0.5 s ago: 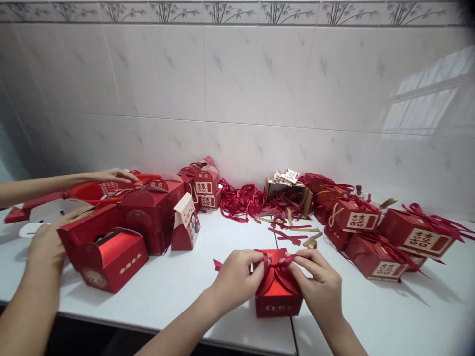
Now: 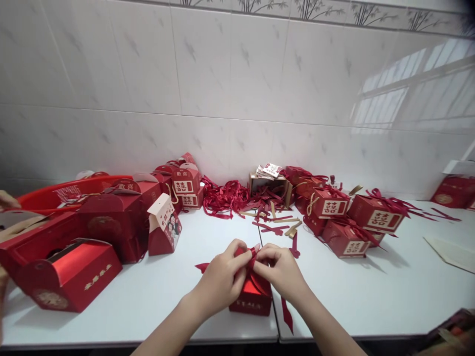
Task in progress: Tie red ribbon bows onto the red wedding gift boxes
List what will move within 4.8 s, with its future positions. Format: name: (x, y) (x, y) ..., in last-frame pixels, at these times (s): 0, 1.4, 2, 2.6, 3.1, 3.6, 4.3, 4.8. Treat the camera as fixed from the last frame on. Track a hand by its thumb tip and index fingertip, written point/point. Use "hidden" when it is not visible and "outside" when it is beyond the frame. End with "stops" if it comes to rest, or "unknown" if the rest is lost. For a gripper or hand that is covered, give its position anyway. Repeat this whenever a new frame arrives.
red gift box with gold lettering: (252, 287) (247, 287) (246, 284) (254, 288) (254, 290) (253, 291) (321, 230) hidden
red satin ribbon: (252, 259) (250, 264) (248, 265) (251, 263) (246, 266) (242, 267) (324, 212) hidden
left hand: (244, 267)/(256, 267) (243, 255)/(235, 267) (229, 258)/(223, 262) (237, 256)/(230, 259) (237, 269)/(229, 274) (235, 273)/(232, 284) (224, 286)/(229, 265) unknown
right hand: (254, 263)/(253, 268) (274, 260)/(274, 262) (280, 270)/(280, 262) (265, 261)/(257, 256) (251, 266)/(251, 269) (252, 270)/(252, 272) (329, 232)/(336, 205) (316, 232)/(327, 213)

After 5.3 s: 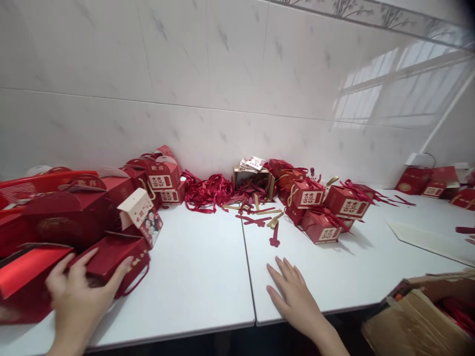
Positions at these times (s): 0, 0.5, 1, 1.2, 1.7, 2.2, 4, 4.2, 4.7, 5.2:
dark red gift box with cord handle: (115, 261) (205, 280) (203, 280) (203, 291) (204, 292) (202, 293) (203, 295) (206, 295) stops
red satin ribbon: hidden hidden hidden hidden (245, 189) (287, 256) (258, 276) (210, 263) (200, 263) (195, 263)
left hand: (128, 265)/(105, 246) (207, 294)/(191, 252) (206, 305)/(182, 252) (200, 333)/(186, 257) (201, 324)/(185, 254) (196, 276)/(199, 256) (184, 276)/(183, 268) (181, 274)/(177, 267) (184, 275)/(179, 267) (177, 284)/(179, 259)
right hand: (270, 288)/(266, 267) (232, 296)/(226, 263) (230, 228)/(231, 218) (220, 214)/(224, 208) (268, 179)/(264, 181) (293, 205)/(290, 201) (267, 241)/(266, 231) (211, 259)/(205, 265) (204, 265)/(195, 273) (204, 262)/(198, 253)

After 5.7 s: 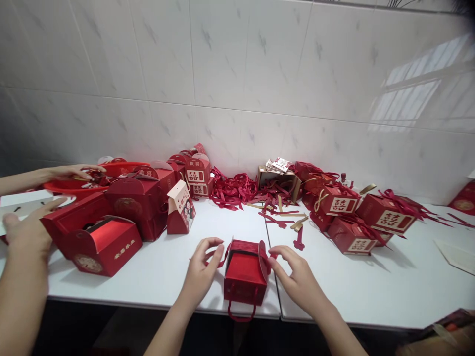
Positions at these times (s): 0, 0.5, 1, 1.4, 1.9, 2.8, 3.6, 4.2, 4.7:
red satin ribbon: (249, 252) (250, 252) (250, 250) (253, 251) (257, 250) (258, 249) (263, 248) (262, 252) (260, 253)
left hand: (222, 247)/(223, 246) (223, 256)/(222, 257) (215, 259)/(225, 256) (222, 275)/(227, 276) (222, 259)/(221, 252) (203, 208)/(201, 205) (235, 178)/(241, 191) (238, 174)/(240, 173) (242, 178)/(242, 181)
right hand: (272, 259)/(268, 257) (280, 258)/(286, 260) (277, 271)/(272, 266) (285, 268)/(285, 264) (305, 254)/(301, 254) (316, 216)/(312, 212) (313, 187)/(307, 191) (307, 180)/(301, 184) (303, 176)/(295, 180)

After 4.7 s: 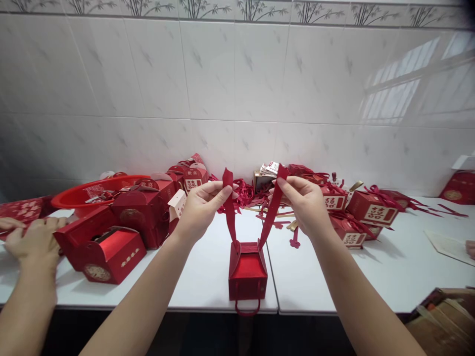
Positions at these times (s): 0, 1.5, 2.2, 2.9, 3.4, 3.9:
dark red gift box with cord handle: (247, 272) (247, 272) (247, 272) (247, 272) (251, 289) (250, 283)
red satin ribbon: (249, 247) (248, 221) (247, 255) (249, 258) stops
left hand: (231, 185)/(232, 187) (227, 218)/(227, 209) (217, 256)/(218, 249) unknown
right hand: (280, 180)/(276, 184) (280, 219)/(275, 221) (287, 246)/(282, 239) (273, 260)/(281, 269) (254, 257)/(253, 266) (255, 268)/(253, 269)

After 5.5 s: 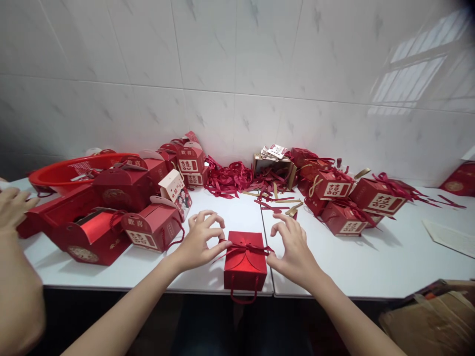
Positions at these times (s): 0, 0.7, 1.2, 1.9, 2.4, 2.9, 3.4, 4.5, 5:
dark red gift box with cord handle: (246, 262) (259, 268) (375, 256) (388, 245) stops
red satin ribbon: (246, 248) (257, 252) (380, 243) (393, 234) stops
small pinkish-red double-happiness gift box: (152, 227) (152, 227) (152, 227) (159, 223) (213, 236) (241, 214) (233, 202) (238, 210) (231, 203)
red satin ribbon: hidden hidden hidden hidden hidden hidden hidden (237, 194) (262, 163)
left hand: (229, 242)/(221, 247) (235, 253)/(237, 241) (204, 244)/(202, 225) (165, 227)/(128, 210) (201, 242)/(196, 216) (244, 232)/(246, 204) (234, 201)/(236, 203) (234, 207)/(239, 210) (229, 203)/(234, 203)
right hand: (276, 251)/(273, 240) (271, 298)/(276, 232) (365, 251)/(419, 253) (330, 253)/(341, 243) (329, 255)/(335, 247) (327, 254)/(333, 247) (325, 252)/(328, 244) (239, 192)/(240, 189) (274, 160)/(268, 158)

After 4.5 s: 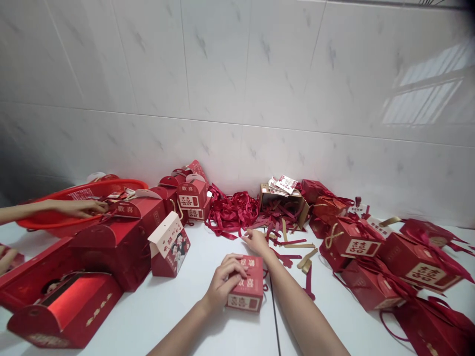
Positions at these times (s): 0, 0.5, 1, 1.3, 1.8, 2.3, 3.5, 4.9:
small pinkish-red double-happiness gift box: (246, 284) (237, 268) (235, 268) (234, 271) (235, 273) (234, 275) (233, 273) (245, 284)
red satin ribbon: (243, 235) (274, 209) (264, 233) (256, 254) (248, 255) (248, 257) hidden (235, 257)
left hand: (240, 273)/(246, 278) (234, 264)/(240, 262) (230, 266)/(240, 258) (227, 264)/(236, 251) (232, 265)/(240, 256) (232, 265)/(240, 256) (226, 255)/(226, 247) (226, 250)/(230, 261)
right hand: (245, 233)/(246, 228) (289, 209)/(280, 203) unknown

